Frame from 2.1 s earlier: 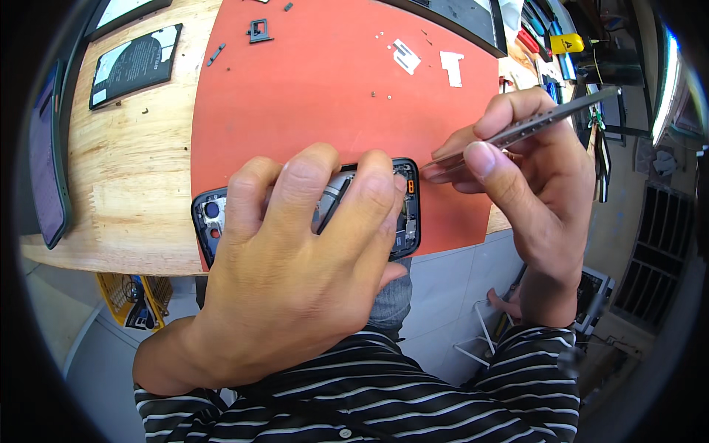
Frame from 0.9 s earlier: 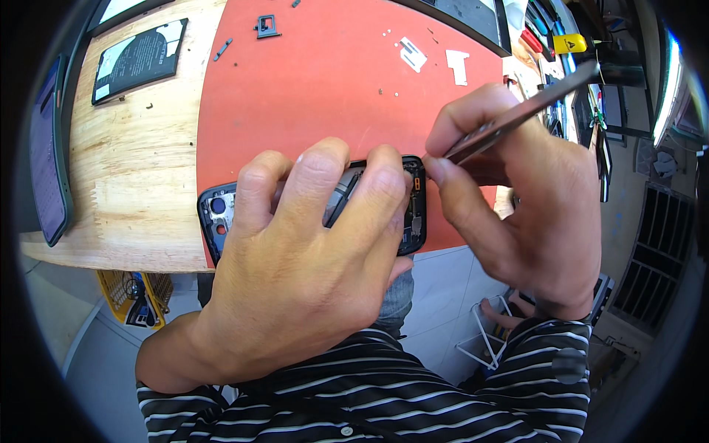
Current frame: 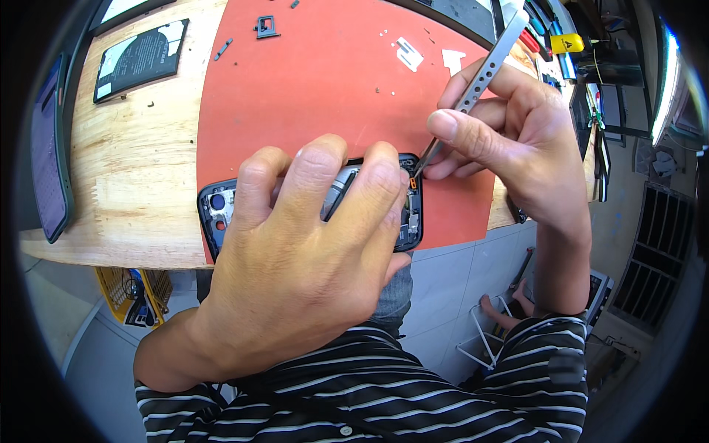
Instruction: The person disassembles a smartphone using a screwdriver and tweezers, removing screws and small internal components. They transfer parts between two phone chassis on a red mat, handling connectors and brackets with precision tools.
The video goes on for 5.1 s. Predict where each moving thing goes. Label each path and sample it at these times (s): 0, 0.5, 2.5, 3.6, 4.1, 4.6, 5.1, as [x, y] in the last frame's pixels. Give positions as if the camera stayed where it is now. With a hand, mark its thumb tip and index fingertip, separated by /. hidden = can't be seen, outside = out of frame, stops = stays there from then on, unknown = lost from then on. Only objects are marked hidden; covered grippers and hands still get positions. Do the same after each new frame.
metal tweezers: [473, 92] [478, 98] [607, 153] [498, 173] [542, 188] stops
blue-edged open phone chassis: [310, 207] [312, 207] [312, 208] [316, 204] [340, 221] stops
small orange and black component: [413, 183] [414, 184] [475, 153] [459, 164] stops
right hand: [433, 121]/[441, 99] [434, 127]/[443, 110] [567, 152]/[556, 152] [472, 171]/[475, 164] [530, 185]/[515, 166] [509, 190]/[519, 170] [510, 185]/[517, 167]

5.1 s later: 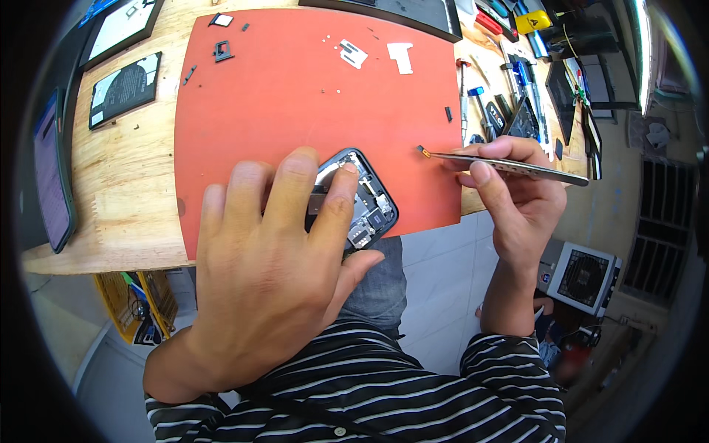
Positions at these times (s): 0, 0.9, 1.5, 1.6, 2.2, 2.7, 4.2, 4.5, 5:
metal tweezers: [510, 167] [455, 228] [452, 232] [454, 233] [453, 227] [455, 221] [461, 217] [458, 216] [442, 146]
small orange and black component: [424, 152] [367, 170] stops
left hand: [356, 262]/[342, 178] [357, 263]/[348, 180] [356, 264]/[347, 175] [357, 264]/[347, 175] [358, 263]/[349, 170] [361, 262]/[351, 168] [363, 266]/[353, 158] [364, 271]/[347, 171] [361, 257]/[338, 169]
right hand: [478, 165]/[483, 146] [399, 211]/[417, 188] [394, 213]/[415, 192] [394, 213]/[415, 191] [402, 207]/[413, 187] [397, 202]/[413, 182] [408, 202]/[424, 182] [407, 202]/[421, 180] [408, 172]/[407, 173]

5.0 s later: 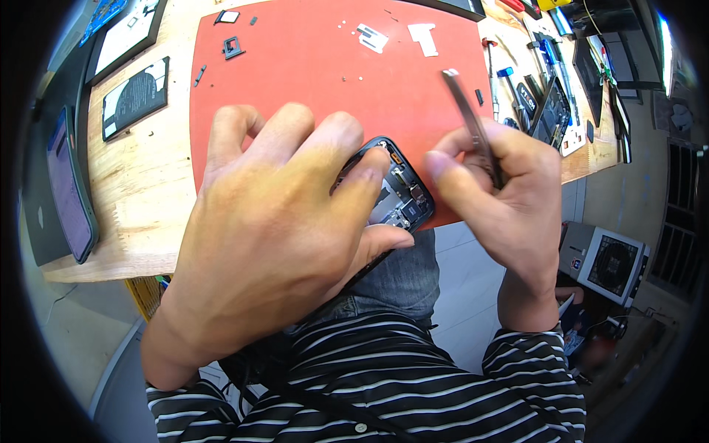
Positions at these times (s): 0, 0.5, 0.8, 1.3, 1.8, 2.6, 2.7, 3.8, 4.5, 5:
metal tweezers: [474, 131] [428, 120] [426, 128] [478, 120] [434, 119] [547, 134] [524, 151] [502, 162] [506, 157] [591, 139]
left hand: [393, 251]/[366, 160] [393, 262]/[369, 163] [394, 266]/[367, 166] [391, 257]/[370, 162] [392, 257]/[369, 160] [395, 261]/[367, 170] [394, 262]/[368, 171] [393, 262]/[373, 166] [394, 263]/[372, 167] [356, 270]/[367, 149]
right hand: [440, 160]/[439, 161] [411, 158]/[435, 162] [414, 159]/[439, 165] [430, 150]/[440, 166] [407, 156]/[420, 163] [590, 108]/[514, 119] [532, 125]/[488, 123] [434, 158]/[445, 141] [448, 152]/[455, 136] [575, 149]/[540, 169]

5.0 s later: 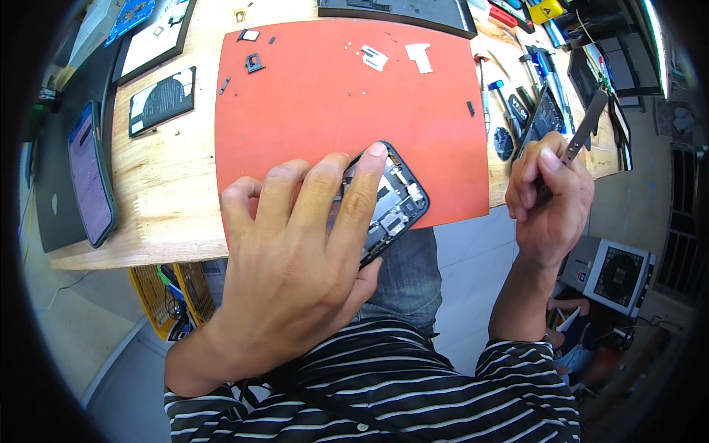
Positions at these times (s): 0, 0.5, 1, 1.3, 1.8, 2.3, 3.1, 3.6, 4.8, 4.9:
metal tweezers: [576, 142] [513, 149] [472, 87] [454, 81] [450, 79] [456, 87] [466, 92] [536, 114] [497, 146] [475, 127]
blue-edged open phone chassis: [341, 214] [312, 196] [313, 198] [311, 198] [311, 198] [311, 199] [312, 200] [313, 198] stops
left hand: [358, 267]/[369, 154] [376, 251]/[368, 175] [396, 240]/[380, 173] [396, 242]/[378, 173] [397, 242]/[377, 170] [400, 243]/[381, 171] [392, 246]/[380, 172] [386, 245]/[380, 173] [327, 216]/[324, 208] [337, 219]/[334, 212]
right hand: [561, 152]/[529, 173] [488, 137]/[474, 138] [436, 91]/[436, 92] [418, 95]/[421, 84] [413, 96]/[414, 85] [411, 109]/[414, 97] [427, 109]/[425, 96] [527, 97]/[504, 106] [462, 165]/[455, 167] [437, 156]/[429, 157]

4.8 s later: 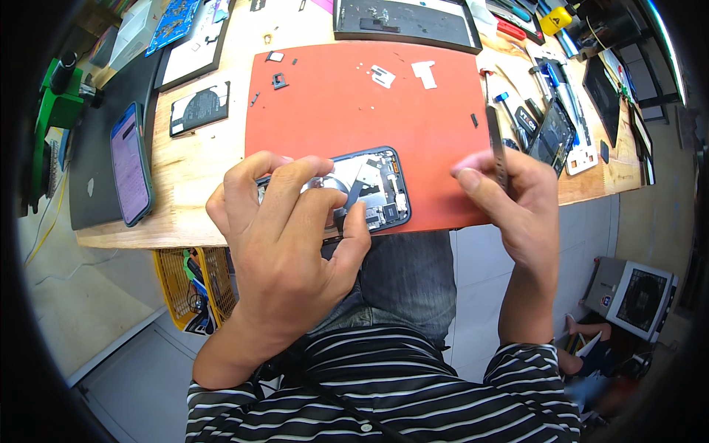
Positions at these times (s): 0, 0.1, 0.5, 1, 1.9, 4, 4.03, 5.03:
metal tweezers: [497, 155] [475, 138] [430, 85] [399, 108] [417, 113] [409, 115] [409, 115] [431, 100]
blue-edged open phone chassis: [321, 196] [323, 194] [328, 194] [327, 198] [327, 198] [330, 203] [330, 203] [335, 200]
silver module with black flex cable: [364, 177] [377, 179] [394, 150] [389, 167] [386, 166] [390, 166] [390, 165] [399, 161]
left hand: [338, 216]/[332, 207] [346, 219]/[340, 210] [358, 211]/[352, 189] [364, 244]/[370, 203] [375, 265]/[377, 187] [394, 283]/[374, 192] [393, 281]/[373, 190] [388, 244]/[382, 188]
right hand: [463, 173]/[458, 177] [437, 164]/[433, 167] [395, 130]/[400, 138] [392, 153]/[399, 150] [400, 158]/[410, 148] [400, 164]/[410, 156] [401, 163]/[411, 155] [414, 150]/[417, 145]

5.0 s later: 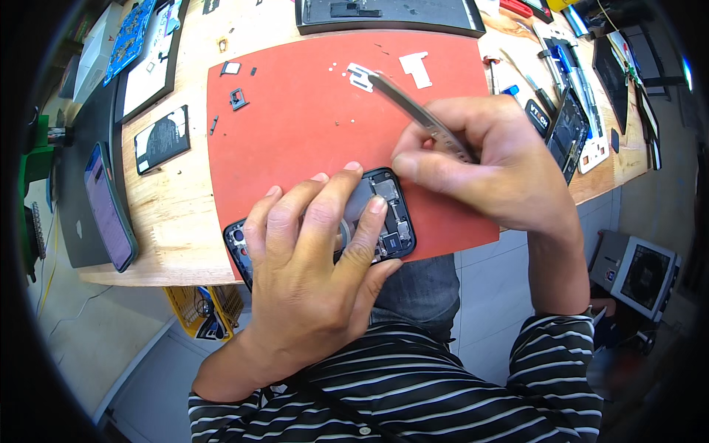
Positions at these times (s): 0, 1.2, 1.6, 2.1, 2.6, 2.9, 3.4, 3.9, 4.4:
metal tweezers: [427, 120] [535, 125] [525, 57] stops
blue-edged open phone chassis: [321, 227] [320, 212] [316, 209] [317, 209] [313, 210] [318, 209] [320, 211] [321, 210] [329, 218]
black phone chassis with charging coil: [566, 133] [566, 133] [566, 133] [548, 148] [540, 136] [540, 132] [558, 128] [570, 104] [570, 128]
left hand: [384, 268]/[372, 211] [369, 257]/[366, 200] [364, 251]/[366, 194] [353, 250]/[355, 194] [346, 245]/[347, 191] [356, 249]/[360, 194] [362, 254]/[361, 200] [360, 258]/[363, 202] [377, 247]/[369, 212]
right hand: [408, 167]/[410, 157] [520, 132]/[527, 122] [520, 60]/[538, 56] [555, 157]/[555, 174] [544, 141]/[548, 164] [556, 134]/[556, 162] [582, 125]/[581, 135] [590, 92]/[593, 97] [548, 83]/[562, 76]

